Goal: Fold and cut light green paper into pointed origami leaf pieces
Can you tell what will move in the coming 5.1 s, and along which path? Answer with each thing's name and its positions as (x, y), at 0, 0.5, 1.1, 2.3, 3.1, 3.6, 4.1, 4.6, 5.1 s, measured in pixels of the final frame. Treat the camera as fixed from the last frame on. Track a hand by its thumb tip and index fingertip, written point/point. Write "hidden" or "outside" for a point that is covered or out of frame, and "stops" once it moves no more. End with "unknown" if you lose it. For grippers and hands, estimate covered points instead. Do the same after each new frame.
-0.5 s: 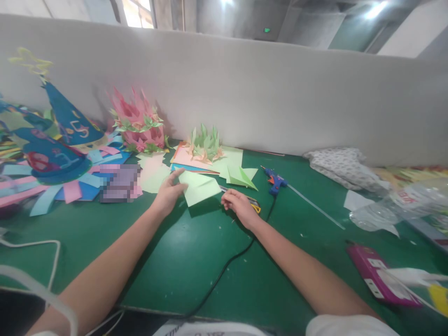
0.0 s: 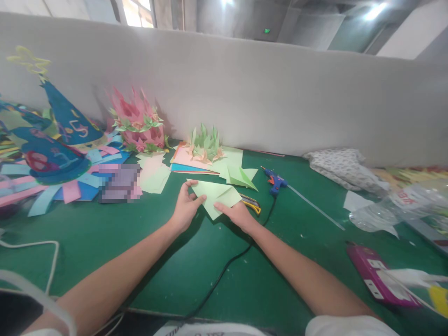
light green paper sheet: (216, 198) (208, 202) (199, 217) (202, 210) stops
left hand: (208, 194)/(198, 184) (198, 181)/(202, 183) (202, 204)/(208, 206) (201, 194)/(206, 201) (205, 211)/(207, 208) (207, 214)/(214, 211) (206, 210)/(215, 209) (205, 208)/(215, 208) (205, 214)/(213, 207)
right hand: (215, 204)/(215, 192) (223, 208)/(214, 205) (214, 220)/(209, 222) (213, 213)/(219, 215) (214, 209)/(221, 215) (214, 209)/(221, 214) stops

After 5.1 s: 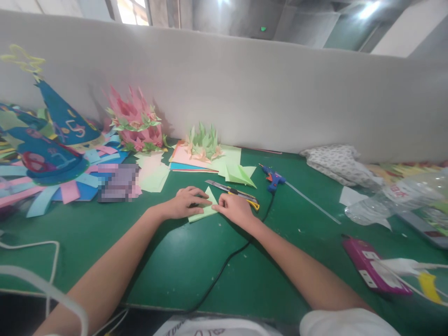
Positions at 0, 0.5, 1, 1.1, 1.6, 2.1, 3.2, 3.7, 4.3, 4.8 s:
left hand: (205, 211)/(213, 205) (204, 209)/(214, 206) (204, 209)/(213, 205) (204, 209)/(213, 206) (204, 207)/(211, 205) (202, 204)/(211, 205) (201, 204)/(210, 207) (200, 205)/(209, 208) (200, 207)/(212, 207) (195, 205)/(214, 205)
right hand: (214, 207)/(223, 208) (213, 206)/(223, 208) (215, 206)/(223, 209) (214, 208)/(218, 210) (206, 226)/(198, 218) (203, 231)/(194, 220) (199, 234)/(190, 224) (207, 221)/(200, 219) (208, 226)/(200, 218) (220, 212)/(221, 219)

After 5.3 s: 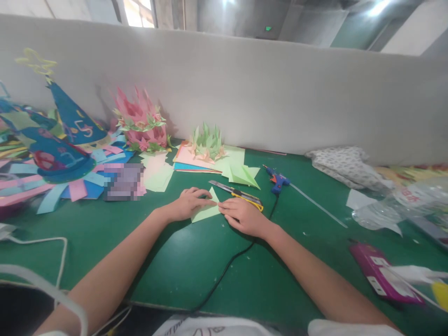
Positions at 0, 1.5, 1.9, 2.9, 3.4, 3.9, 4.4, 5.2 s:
yellow utility knife: (239, 195) (236, 193) (240, 189) (243, 200) (243, 201) (245, 204) (243, 205) (238, 209)
left hand: (198, 204)/(217, 205) (208, 217)/(218, 204) (207, 217)/(218, 211) (207, 205)/(218, 202) stops
right hand: (226, 215)/(216, 212) (241, 200)/(237, 190) (250, 196)/(238, 184) (239, 202)/(228, 203) (238, 204)/(228, 205) (241, 206)/(231, 206) (236, 208)/(225, 208) (234, 211)/(222, 212)

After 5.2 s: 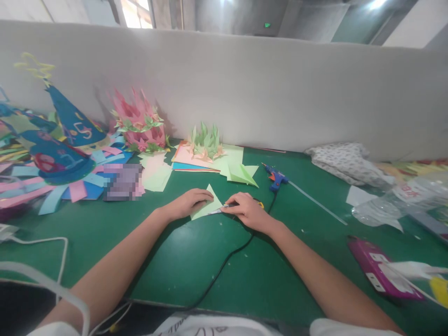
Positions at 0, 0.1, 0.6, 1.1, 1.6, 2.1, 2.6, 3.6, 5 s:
light green paper sheet: (208, 204) (208, 205) (208, 204) (208, 203) (210, 200) (210, 197) (211, 207) (252, 172) (210, 202)
yellow utility knife: (235, 207) (235, 208) (228, 212) (225, 214) (249, 193) (253, 194) stops
light green paper offcut strip: hidden hidden hidden hidden (212, 206) (210, 198) (214, 196) (159, 177) (159, 177)
left hand: (207, 203)/(216, 201) (207, 203)/(215, 201) (207, 203)/(216, 202) (207, 203)/(216, 201) (209, 217)/(216, 194) (205, 201)/(211, 187) (212, 200)/(213, 185) (224, 237)/(226, 205) (210, 193)/(207, 186)
right hand: (232, 210)/(220, 211) (231, 210)/(219, 211) (224, 213)/(213, 214) (227, 215)/(215, 219) (247, 192)/(242, 190) (224, 211)/(219, 191) (223, 210)/(221, 190) (253, 182)/(252, 187) (222, 196)/(229, 203)

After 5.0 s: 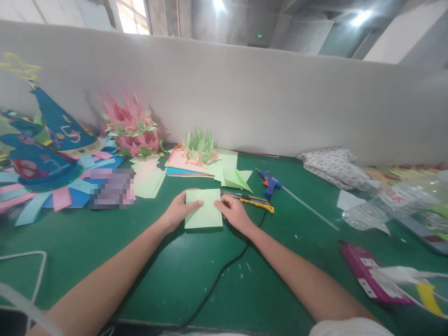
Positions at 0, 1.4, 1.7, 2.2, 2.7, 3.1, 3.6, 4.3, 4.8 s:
left hand: (203, 200)/(200, 192) (207, 203)/(202, 196) (207, 203)/(203, 196) (204, 200)/(199, 195) (210, 207)/(209, 201) (207, 211)/(208, 211) (208, 209)/(211, 207) (208, 207)/(209, 208) (207, 206)/(210, 209)
right hand: (216, 202)/(223, 209) (217, 204)/(220, 199) (219, 205)/(224, 202) (220, 214)/(207, 210) (214, 207)/(213, 209) (215, 210)/(219, 216) (216, 210)/(218, 213) (216, 207)/(219, 201) (219, 202)/(221, 210)

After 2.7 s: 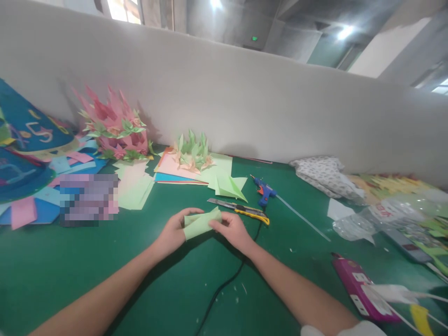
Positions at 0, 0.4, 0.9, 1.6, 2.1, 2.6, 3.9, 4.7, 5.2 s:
left hand: (204, 223)/(203, 214) (202, 226)/(202, 225) (202, 225)/(205, 221) (202, 222)/(203, 222) (201, 221)/(204, 223) (200, 222)/(202, 224) (202, 222)/(206, 214) (195, 221)/(199, 214) (194, 221)/(199, 215)
right hand: (209, 222)/(208, 223) (209, 225)/(214, 230) (211, 224)/(213, 227) (210, 222)/(214, 214) (214, 217)/(216, 224) (213, 218)/(211, 223) (209, 219)/(210, 222) (208, 221)/(205, 223) (204, 236)/(199, 237)

